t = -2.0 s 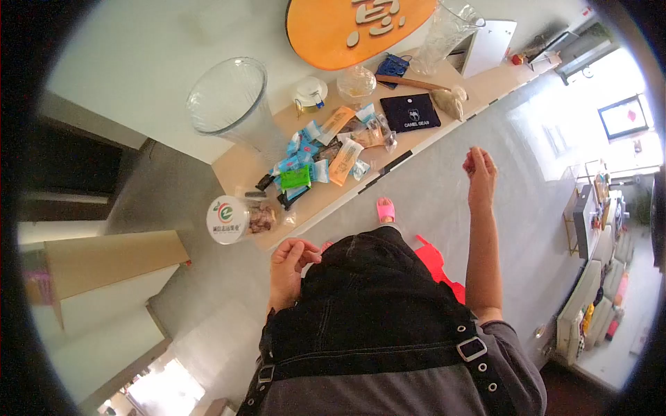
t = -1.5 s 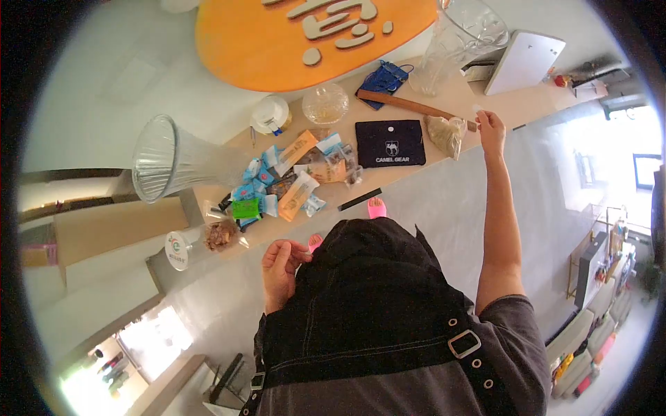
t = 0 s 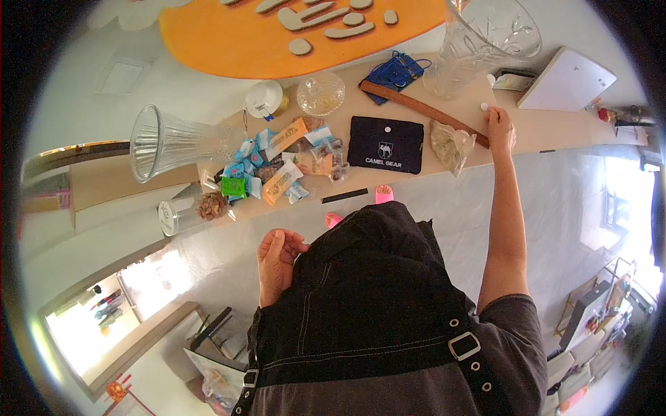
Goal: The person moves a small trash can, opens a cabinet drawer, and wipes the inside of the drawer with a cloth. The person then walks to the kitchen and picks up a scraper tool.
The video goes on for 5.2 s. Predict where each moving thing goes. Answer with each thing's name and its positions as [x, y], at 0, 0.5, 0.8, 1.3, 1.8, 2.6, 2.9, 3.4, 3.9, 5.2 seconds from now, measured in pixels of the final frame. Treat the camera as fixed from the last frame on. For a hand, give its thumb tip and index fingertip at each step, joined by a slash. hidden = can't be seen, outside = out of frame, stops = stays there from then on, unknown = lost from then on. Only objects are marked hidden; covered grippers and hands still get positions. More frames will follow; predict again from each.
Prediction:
pile of snack packets: [279, 163] [279, 163] [279, 163] [279, 163] [274, 168] [271, 166] [268, 170] [262, 171] [246, 178] [246, 178]
left hand: [277, 233]/[290, 236] [282, 229]/[292, 233] [280, 230]/[289, 234] [276, 233]/[283, 242] [273, 230]/[280, 222] [281, 203]/[281, 188] [275, 198]/[281, 186] [265, 189]/[275, 187] [274, 199]/[280, 203] [245, 266]/[246, 266]
right hand: [493, 110]/[490, 111] [490, 111]/[491, 110] [494, 109]/[495, 110] [444, 127]/[448, 124] [328, 180]/[324, 168] [310, 202]/[300, 190] [315, 191]/[309, 186] [320, 187]/[317, 183] [314, 194]/[309, 190] [228, 249]/[226, 247]

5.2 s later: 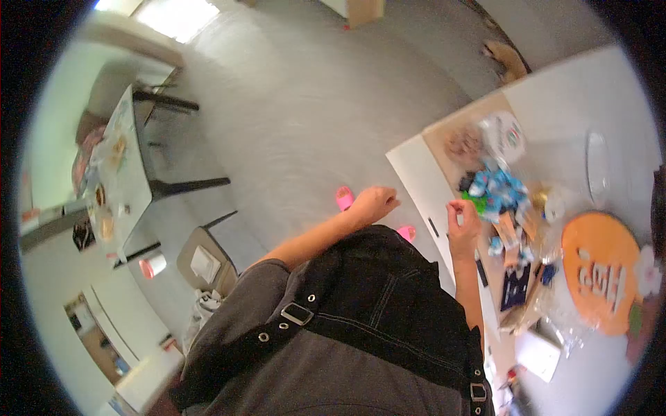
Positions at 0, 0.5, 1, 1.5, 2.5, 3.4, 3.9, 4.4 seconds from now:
left hand: [396, 202]/[392, 199] [284, 178]/[283, 178] [269, 76]/[261, 52] [256, 79]/[255, 81] outside/[317, 2] outside outside outside
right hand: [452, 207]/[455, 205] [324, 134]/[328, 135] [249, 60]/[238, 71] outside outside outside outside outside

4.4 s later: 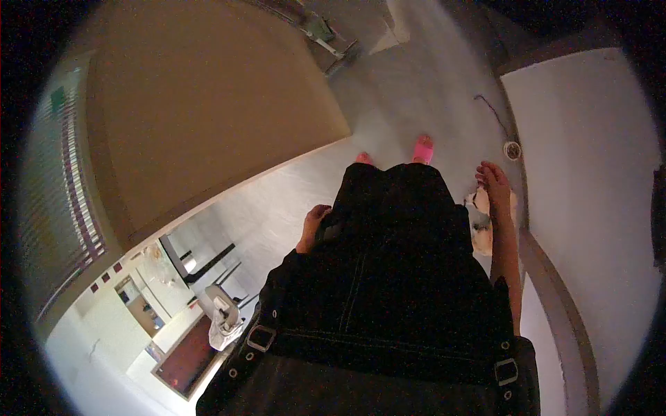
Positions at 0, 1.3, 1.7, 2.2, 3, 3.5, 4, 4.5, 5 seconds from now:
left hand: [330, 210]/[331, 208] [306, 239]/[311, 239] [330, 235]/[332, 238] [350, 205]/[349, 212] [386, 248]/[391, 253] [380, 260]/[387, 261] [386, 293]/[391, 293] [354, 292]/[354, 294] [305, 307]/[309, 305]
right hand: [486, 167]/[482, 163] [388, 162]/[388, 154] [382, 125]/[387, 122] [427, 80]/[434, 80] [447, 106]/[459, 108] [459, 138]/[467, 140] [418, 184]/[424, 179] [368, 173]/[368, 168] [242, 225]/[246, 223]

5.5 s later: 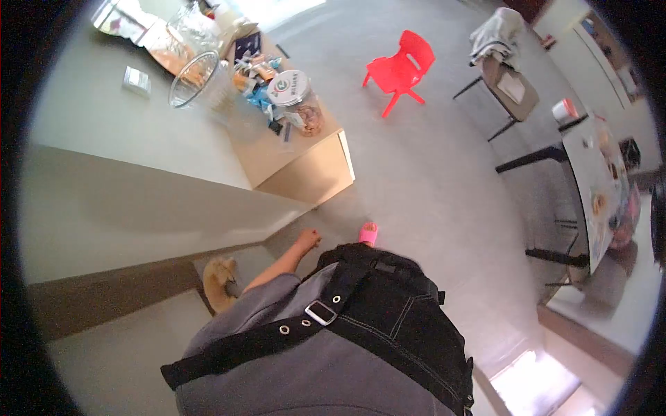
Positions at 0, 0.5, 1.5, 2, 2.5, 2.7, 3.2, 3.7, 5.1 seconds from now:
left hand: [321, 235]/[320, 237] [361, 200]/[359, 208] [380, 107]/[380, 111] [380, 67]/[381, 70] [440, 32]/[440, 36] [442, 27]/[440, 29] [432, 1]/[430, 3] outside [522, 11]/[521, 12]
right hand: [425, 309]/[424, 312] [477, 222]/[476, 227] [495, 145]/[494, 148] [495, 87]/[493, 89] [510, 34]/[507, 36] [513, 26]/[510, 27] [505, 2]/[504, 3] outside [544, 23]/[544, 25]

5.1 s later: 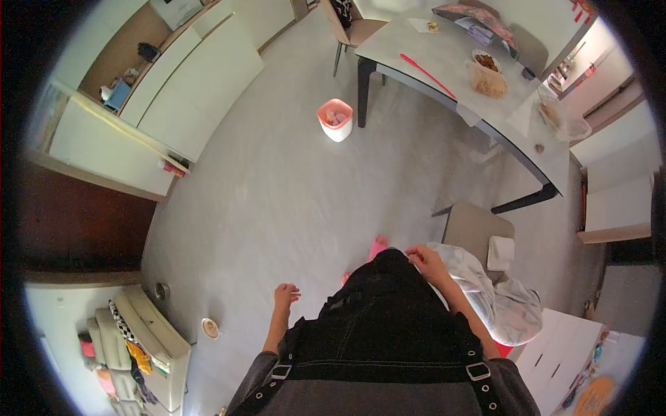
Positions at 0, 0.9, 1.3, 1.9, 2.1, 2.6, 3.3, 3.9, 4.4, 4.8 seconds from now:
small pink and white trash can: [335, 119] [335, 119] [335, 119] [335, 121] [334, 125] [337, 134] [357, 205] [406, 337] [438, 383] [455, 415]
left hand: [292, 285]/[294, 286] [306, 163]/[307, 167] [306, 131]/[305, 135] [325, 121]/[325, 127] [327, 125]/[327, 127] [325, 128]/[324, 132] [340, 180]/[339, 181] [404, 316]/[400, 313] [453, 367]/[446, 363] [467, 409]/[461, 404]
right hand: [412, 257]/[409, 253] [416, 78]/[422, 73] [414, 74]/[418, 72] [415, 72]/[417, 69] [413, 72]/[416, 69] [411, 72]/[415, 71] [356, 253]/[367, 260] [379, 371]/[375, 357] [423, 396]/[418, 390] outside

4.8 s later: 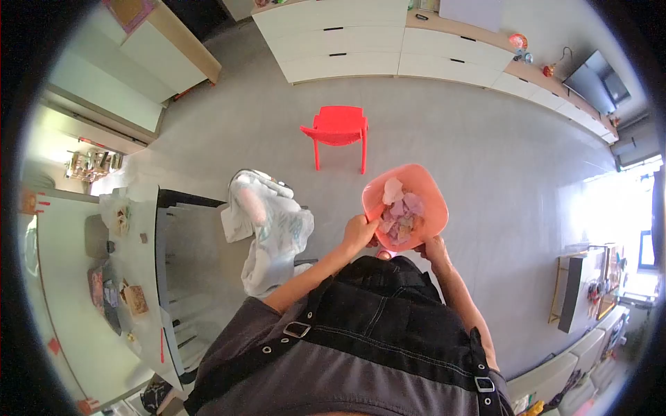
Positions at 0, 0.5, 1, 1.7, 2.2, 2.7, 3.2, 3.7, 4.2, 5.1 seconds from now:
small pink and white trash can: [405, 207] [431, 126] [419, 74] [400, 79] [402, 81] stops
left hand: [378, 219]/[376, 229] [381, 143]/[380, 156] [345, 111]/[347, 118] [382, 85]/[385, 92] [380, 78]/[381, 83] [369, 33]/[376, 36] [348, 5]/[351, 7] outside [321, 1]/[322, 2] [319, 10]/[321, 11]
right hand: [422, 230]/[416, 235] [447, 143]/[442, 147] [429, 78]/[427, 82] [405, 83]/[405, 84] [403, 84]/[402, 85] [429, 69]/[431, 73] [461, 74]/[459, 77] [419, 32]/[420, 36] [424, 26]/[424, 29] [413, 13]/[412, 15]

